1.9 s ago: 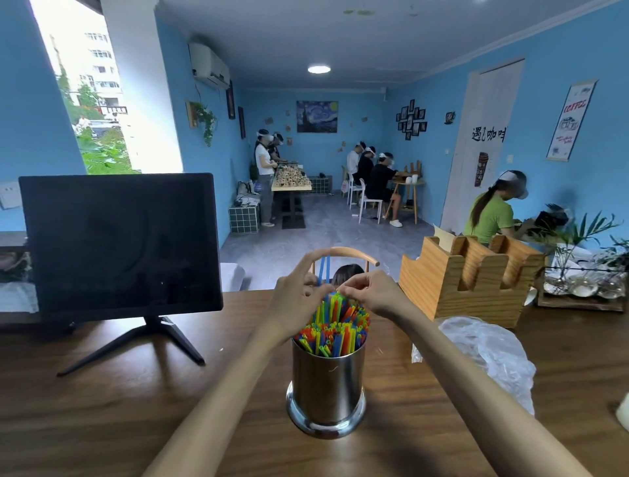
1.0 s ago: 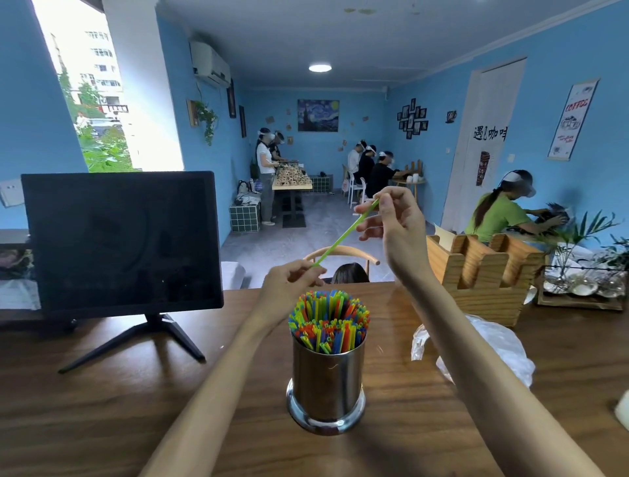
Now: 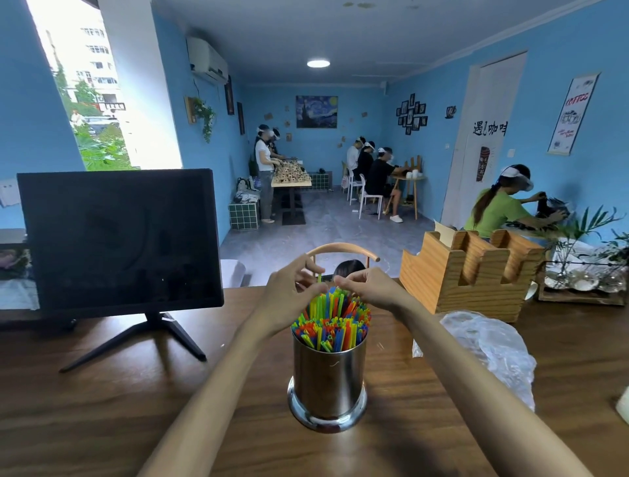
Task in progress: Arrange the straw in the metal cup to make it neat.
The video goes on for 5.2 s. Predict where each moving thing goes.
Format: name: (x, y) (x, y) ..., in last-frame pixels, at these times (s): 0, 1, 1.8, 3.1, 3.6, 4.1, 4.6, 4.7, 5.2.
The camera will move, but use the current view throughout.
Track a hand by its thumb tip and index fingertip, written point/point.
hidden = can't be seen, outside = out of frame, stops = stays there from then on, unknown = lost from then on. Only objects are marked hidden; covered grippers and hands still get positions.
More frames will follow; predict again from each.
green and blue straw pair: hidden (337, 272) (331, 235) (312, 252) (311, 250) (287, 248) (314, 279) (319, 294) hidden
left hand: (328, 285)/(322, 276) (330, 285)/(329, 275) (292, 261)/(296, 256) (286, 275)/(286, 263) (284, 274)/(283, 264) (258, 237)/(262, 234) (319, 260)/(318, 235) (326, 284)/(326, 269) (327, 287)/(328, 276)
right hand: (334, 279)/(339, 295) (340, 241)/(341, 241) (372, 211)/(370, 206) (359, 226)/(362, 219) (358, 228)/(360, 221) (340, 262)/(342, 264) (342, 273)/(341, 275) (336, 280)/(338, 288) (336, 265)/(338, 275)

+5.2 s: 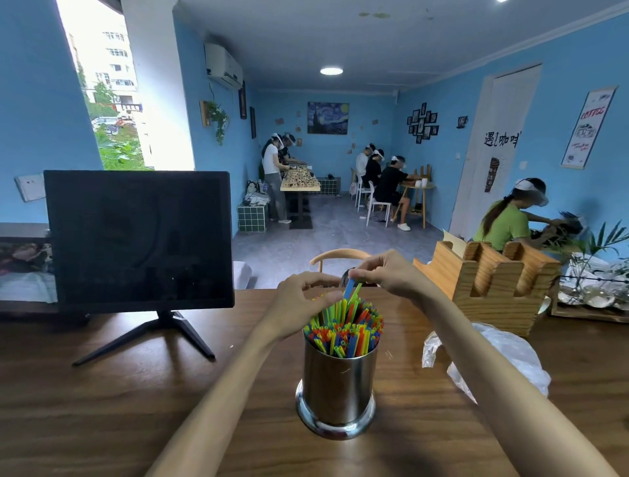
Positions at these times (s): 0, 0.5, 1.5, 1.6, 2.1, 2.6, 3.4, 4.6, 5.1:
blue straw pair: (349, 290) (362, 238) (361, 251) (357, 274) (347, 310) hidden hidden hidden hidden
green straw: hidden hidden hidden hidden hidden hidden (333, 247) (357, 268) (369, 244)
left hand: (341, 293)/(342, 282) (335, 277)/(343, 274) (337, 291)/(334, 289) (345, 300)/(341, 295) (339, 299)/(338, 292) (335, 295)/(337, 289) (313, 248)/(322, 249) (350, 305)/(342, 303) (333, 280)/(335, 282)
right hand: (350, 271)/(352, 281) (388, 192)/(380, 195) (389, 199)/(383, 203) (368, 222)/(364, 225) (345, 277)/(345, 275) (348, 293)/(353, 300) (356, 231)/(350, 235) (369, 238)/(367, 241) (399, 221)/(405, 214)

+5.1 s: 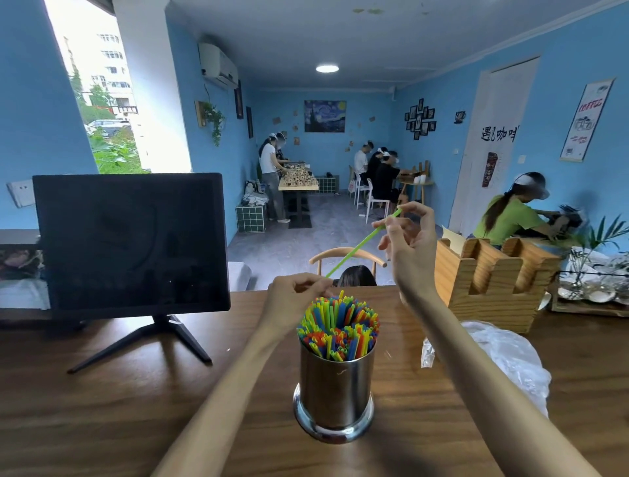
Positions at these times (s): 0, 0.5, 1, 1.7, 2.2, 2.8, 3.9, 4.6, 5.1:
green straw: (363, 244) (306, 263) hidden hidden hidden hidden hidden hidden hidden
yellow straw: hidden hidden hidden (348, 243) (301, 269) hidden hidden hidden hidden
left hand: (327, 282)/(329, 284) (288, 230)/(276, 218) (338, 301)/(335, 294) (328, 282)/(336, 281) (282, 247)/(282, 238) (338, 295)/(336, 291) (350, 268)/(355, 273) (337, 266)/(323, 208) (341, 304)/(338, 308)
right hand: (393, 220)/(399, 213) (337, 315)/(349, 312) (338, 285)/(341, 287) (380, 209)/(373, 214) (349, 309)/(347, 290) (347, 288)/(352, 302) (340, 239)/(341, 246) (332, 321)/(342, 316) (359, 279)/(357, 279)

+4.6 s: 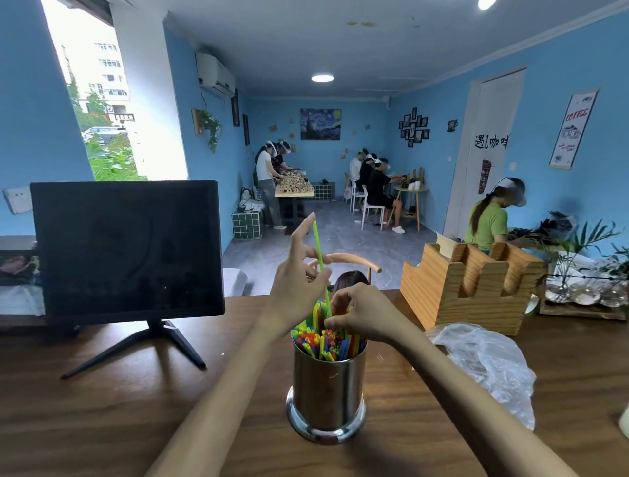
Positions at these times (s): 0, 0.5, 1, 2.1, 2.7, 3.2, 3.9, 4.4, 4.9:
yellow straw: hidden hidden hidden hidden hidden (339, 274) (330, 268) (336, 250) (315, 246)
left hand: (328, 269)/(314, 214) (332, 307)/(329, 310) (319, 307)/(317, 301) (317, 301)/(319, 301) (316, 301)/(319, 301) (322, 286)/(327, 276) (296, 264)/(289, 260) (300, 266)/(304, 275) (276, 263)/(266, 261)
right hand: (324, 323)/(333, 319) (349, 283)/(348, 283) (347, 288)/(346, 288) (336, 298)/(338, 294) (339, 287)/(329, 279) (344, 239)/(347, 226) (368, 263)/(351, 243) (371, 227)/(367, 212) (359, 228)/(362, 220)

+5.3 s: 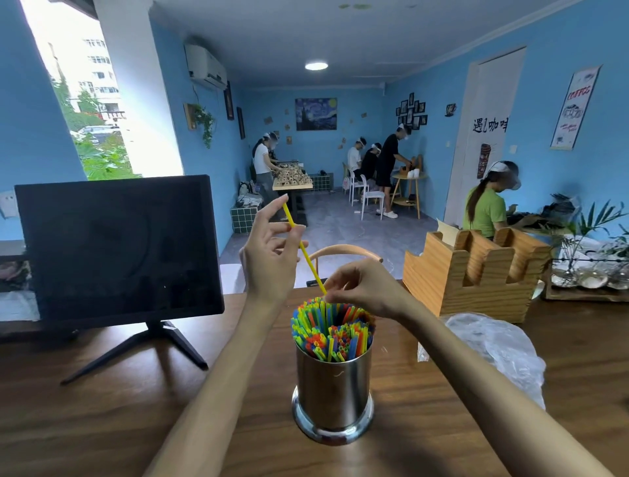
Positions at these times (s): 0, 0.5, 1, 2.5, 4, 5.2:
left hand: (300, 225)/(283, 199) (289, 225)/(268, 206) (323, 310)/(320, 311) (329, 350)/(325, 340) (253, 307)/(249, 307) (232, 294)/(230, 288)
right hand: (326, 298)/(326, 291) (333, 299)/(330, 296) (328, 295)/(328, 299) (345, 334)/(331, 334) (347, 267)/(348, 261) (324, 324)/(318, 326)

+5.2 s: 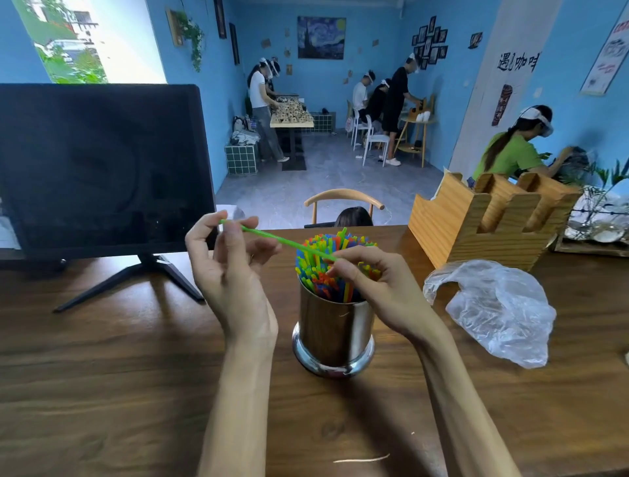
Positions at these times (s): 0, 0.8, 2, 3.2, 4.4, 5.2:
green straw: (280, 240) (392, 221) hidden hidden hidden hidden
red straw: hidden hidden (294, 243) (400, 215) hidden hidden
blue straw pair: hidden hidden hidden hidden (289, 208) (390, 193)
left hand: (231, 223)/(228, 216) (322, 265)/(321, 266) (258, 203)/(250, 196) (331, 295)/(325, 282) (238, 186)/(224, 176) (329, 303)/(319, 285)
right hand: (335, 262)/(328, 265) (398, 203)/(430, 168) (353, 231)/(339, 237) (431, 174)/(431, 157) (354, 238)/(340, 236) (404, 159)/(408, 147)

